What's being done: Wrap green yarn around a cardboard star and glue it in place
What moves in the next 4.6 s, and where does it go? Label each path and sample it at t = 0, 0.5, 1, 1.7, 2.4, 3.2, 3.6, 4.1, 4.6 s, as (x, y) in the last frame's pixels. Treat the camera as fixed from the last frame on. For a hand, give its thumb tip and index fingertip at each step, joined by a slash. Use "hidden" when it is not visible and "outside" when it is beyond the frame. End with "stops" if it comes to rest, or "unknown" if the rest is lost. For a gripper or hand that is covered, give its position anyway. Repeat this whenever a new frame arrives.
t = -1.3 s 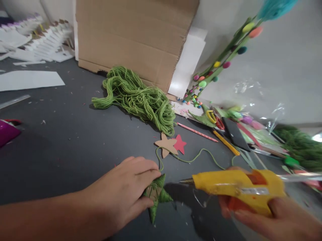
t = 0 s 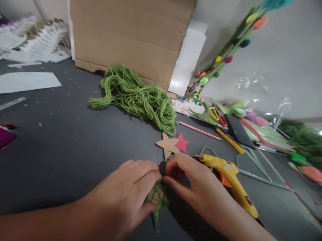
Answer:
green yarn-wrapped cardboard star: (157, 196) (157, 195) (158, 194) (158, 195) (168, 200) (170, 205) (171, 204) (170, 201) (171, 201)
loose strand of green yarn: (203, 149) (201, 148) (202, 148) (203, 149) (205, 149) (213, 153) (212, 151) (209, 149) (209, 149)
left hand: (151, 197)/(161, 186) (146, 195)/(151, 194) (146, 196)/(157, 191) (148, 195)/(157, 184) (148, 190)/(154, 200) (162, 197)/(138, 202) (153, 196)/(166, 200) (156, 199)/(162, 210) (160, 198)/(164, 213)

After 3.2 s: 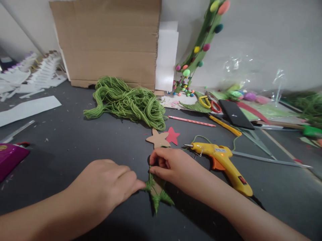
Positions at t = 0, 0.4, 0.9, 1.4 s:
left hand: (143, 181)/(128, 190) (138, 182)/(152, 185) (142, 185)/(149, 195) (144, 184)/(150, 196)

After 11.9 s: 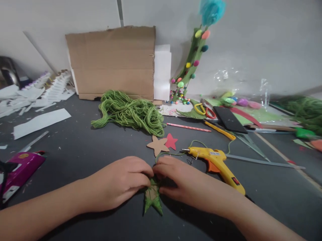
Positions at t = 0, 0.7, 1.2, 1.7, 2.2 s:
left hand: (144, 182)/(152, 191) (141, 178)/(150, 185) (143, 170)/(138, 174) (143, 175)/(138, 178) (140, 204)/(153, 191)
right hand: (161, 188)/(154, 184) (163, 187)/(149, 178) (166, 186)/(151, 171) (182, 150)/(194, 171) (222, 172)/(235, 180)

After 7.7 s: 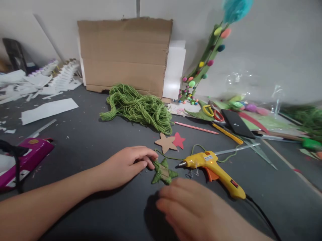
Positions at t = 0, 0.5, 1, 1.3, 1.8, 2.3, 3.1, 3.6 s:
green yarn-wrapped cardboard star: (164, 172) (162, 172) (161, 173) (163, 173) (163, 168) (161, 171) (155, 187) (154, 192)
left hand: (148, 161)/(159, 159) (145, 159)/(157, 161) (145, 161)/(156, 163) (145, 161)/(156, 162) (146, 159)/(156, 162) (147, 167)/(156, 168) (144, 184)/(150, 174) (146, 181)/(153, 181)
right hand: (173, 204)/(166, 214) (144, 174)/(141, 172) (141, 209)/(142, 218) (157, 200)/(140, 194) (150, 197)/(137, 206) (174, 171)/(168, 173) (160, 172)/(155, 180) (160, 174)/(159, 184)

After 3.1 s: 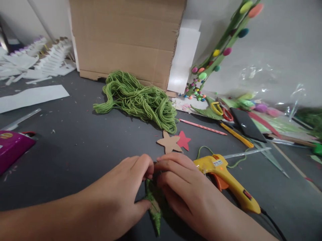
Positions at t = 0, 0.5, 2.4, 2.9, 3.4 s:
green yarn-wrapped cardboard star: (156, 201) (156, 207) (160, 208) (153, 215) (147, 212)
left hand: (143, 194)/(150, 182) (145, 191)/(154, 191) (143, 192)/(143, 202) (140, 195)/(137, 214) unknown
right hand: (164, 182)/(157, 191) (163, 184)/(161, 196) (166, 185)/(161, 198) (162, 190)/(158, 203) (160, 189)/(145, 194)

